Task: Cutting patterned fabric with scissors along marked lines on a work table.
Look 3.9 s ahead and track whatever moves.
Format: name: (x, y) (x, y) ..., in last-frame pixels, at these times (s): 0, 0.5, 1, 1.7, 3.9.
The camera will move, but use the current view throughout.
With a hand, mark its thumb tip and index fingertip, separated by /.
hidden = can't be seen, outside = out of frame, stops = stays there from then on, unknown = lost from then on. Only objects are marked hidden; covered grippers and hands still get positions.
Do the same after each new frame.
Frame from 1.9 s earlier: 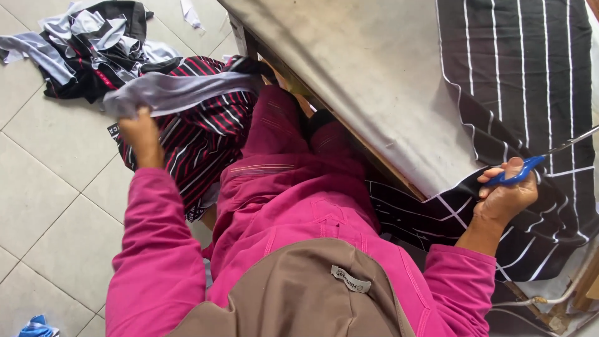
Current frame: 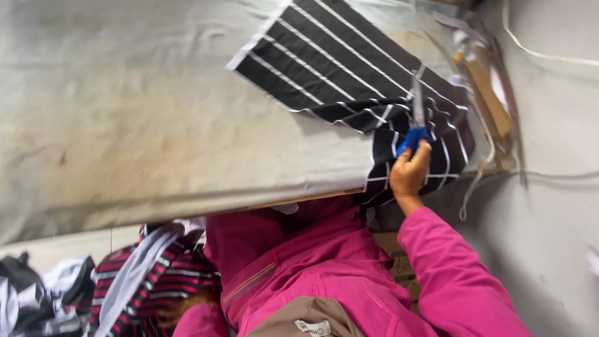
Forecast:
blue-handled scissors: (417, 122) (418, 128) (432, 136) (458, 142) (467, 107)
black fabric with white grid lines: (365, 89) (365, 89) (365, 89) (372, 102) (206, 73)
right hand: (410, 149)/(421, 140) (410, 153)/(421, 144) (418, 161)/(429, 151) (442, 164)/(446, 155) (439, 124)/(450, 105)

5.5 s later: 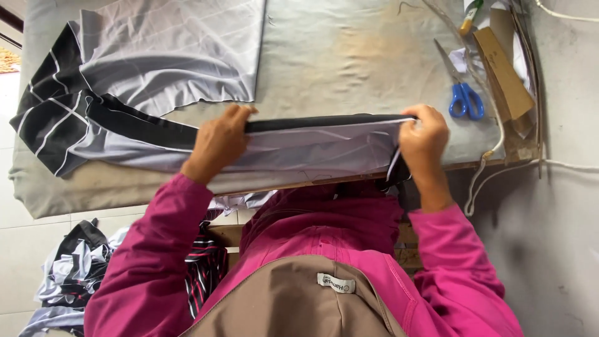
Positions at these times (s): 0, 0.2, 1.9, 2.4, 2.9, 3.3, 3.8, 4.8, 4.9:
black fabric with white grid lines: (197, 122) (193, 113) (108, 96) (223, 78) outside (214, 56) (225, 59) (214, 105) (215, 106)
left hand: (246, 137)/(254, 112) (222, 101)/(226, 62) unknown
right hand: (412, 122)/(403, 118) (432, 141)/(417, 129) (283, 107)/(280, 109) (397, 29)/(405, 22) outside (399, 70)/(397, 48) (388, 66)/(386, 63) (386, 123)/(391, 125) (384, 123)/(391, 124)

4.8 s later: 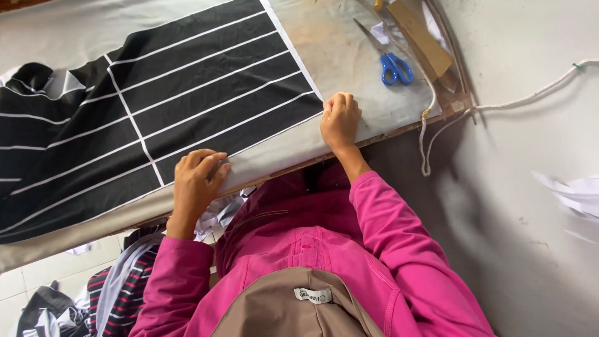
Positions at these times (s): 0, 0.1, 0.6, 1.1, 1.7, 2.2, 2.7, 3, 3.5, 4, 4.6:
black fabric with white grid lines: (140, 122) (141, 123) (153, 118) (176, 116) (165, 139) (159, 128) (160, 159) (154, 163) (157, 171) (159, 175) (165, 160)
left hand: (229, 167)/(225, 157) (227, 166)/(224, 160) (223, 164)/(219, 162) (219, 162)/(220, 163) (220, 163)/(219, 165) (220, 163)/(218, 158) (219, 166)/(216, 162) (218, 165)/(215, 161) (213, 163)/(212, 159) (208, 161)/(208, 160) (168, 175)/(150, 165)
right hand: (327, 106)/(331, 106) (325, 106)/(330, 105) (325, 105)/(331, 105) (330, 104)/(337, 95) (333, 105)/(336, 98) (336, 105)/(338, 99) (337, 110)/(335, 104) (336, 108)/(334, 103) (333, 106)/(332, 102) stops

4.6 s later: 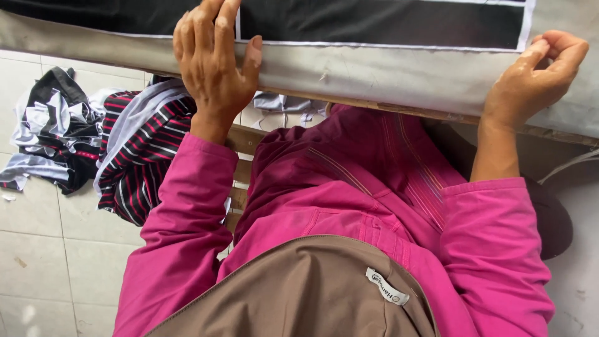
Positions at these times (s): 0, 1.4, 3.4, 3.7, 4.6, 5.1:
black fabric with white grid lines: (253, 19) (253, 19) (253, 19) (253, 19) (112, 150) (59, 199)
black and white fabric with pink logo: hidden hidden (510, 272) (457, 281) (412, 189) (398, 185)
left hand: (255, 34)/outside (272, 73)/(271, 67) (340, 121)/(322, 135) (295, 150)/(285, 155) unknown

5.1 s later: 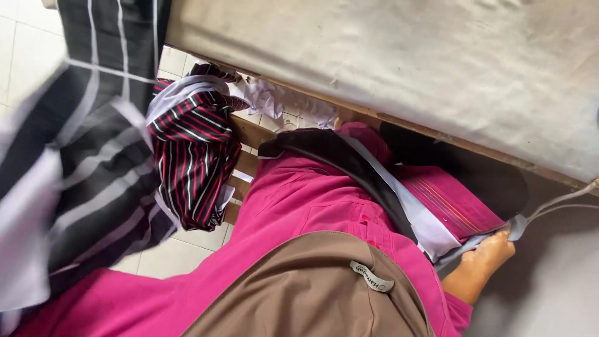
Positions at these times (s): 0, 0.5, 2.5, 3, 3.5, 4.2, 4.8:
black fabric with white grid lines: (89, 150) (156, 78) outside stops
black and white fabric with pink logo: (393, 197) (396, 194) outside outside outside outside outside
left hand: (78, 111)/(91, 107) (160, 128)/(158, 133) unknown
right hand: (502, 220)/(494, 212) (488, 219)/(492, 210) outside (581, 11)/outside outside outside (547, 113)/(555, 103)

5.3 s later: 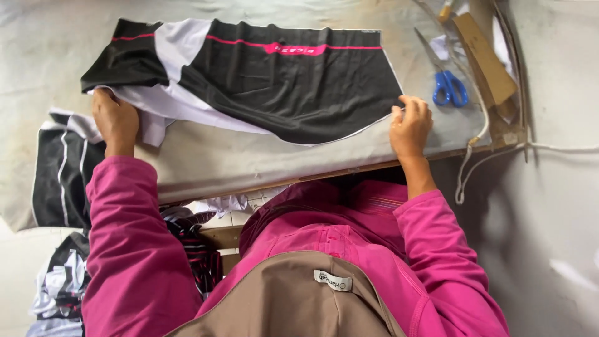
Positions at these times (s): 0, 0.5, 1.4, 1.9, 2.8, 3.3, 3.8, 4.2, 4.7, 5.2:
blue-handled scissors: (442, 71) (442, 71) (442, 71) (442, 71) (412, 125) (311, 147) (319, 145) (317, 143) (319, 139) (319, 138)
black and white fabric with pink logo: (243, 82) (242, 87) (228, 93) hidden hidden (272, 80) (275, 82) (272, 81) stops
left hand: (114, 106)/(112, 95) (91, 103)/(89, 87) (140, 51)/(143, 50) unknown
right hand: (397, 108)/(402, 97) (420, 98)/(421, 98) (386, 39)/(393, 26) (463, 53)/(467, 44) (424, 157)/(418, 157) (336, 167)/(335, 178) (337, 161)/(341, 169) (337, 157)/(341, 166) (337, 154)/(345, 161) (338, 153)/(346, 158)

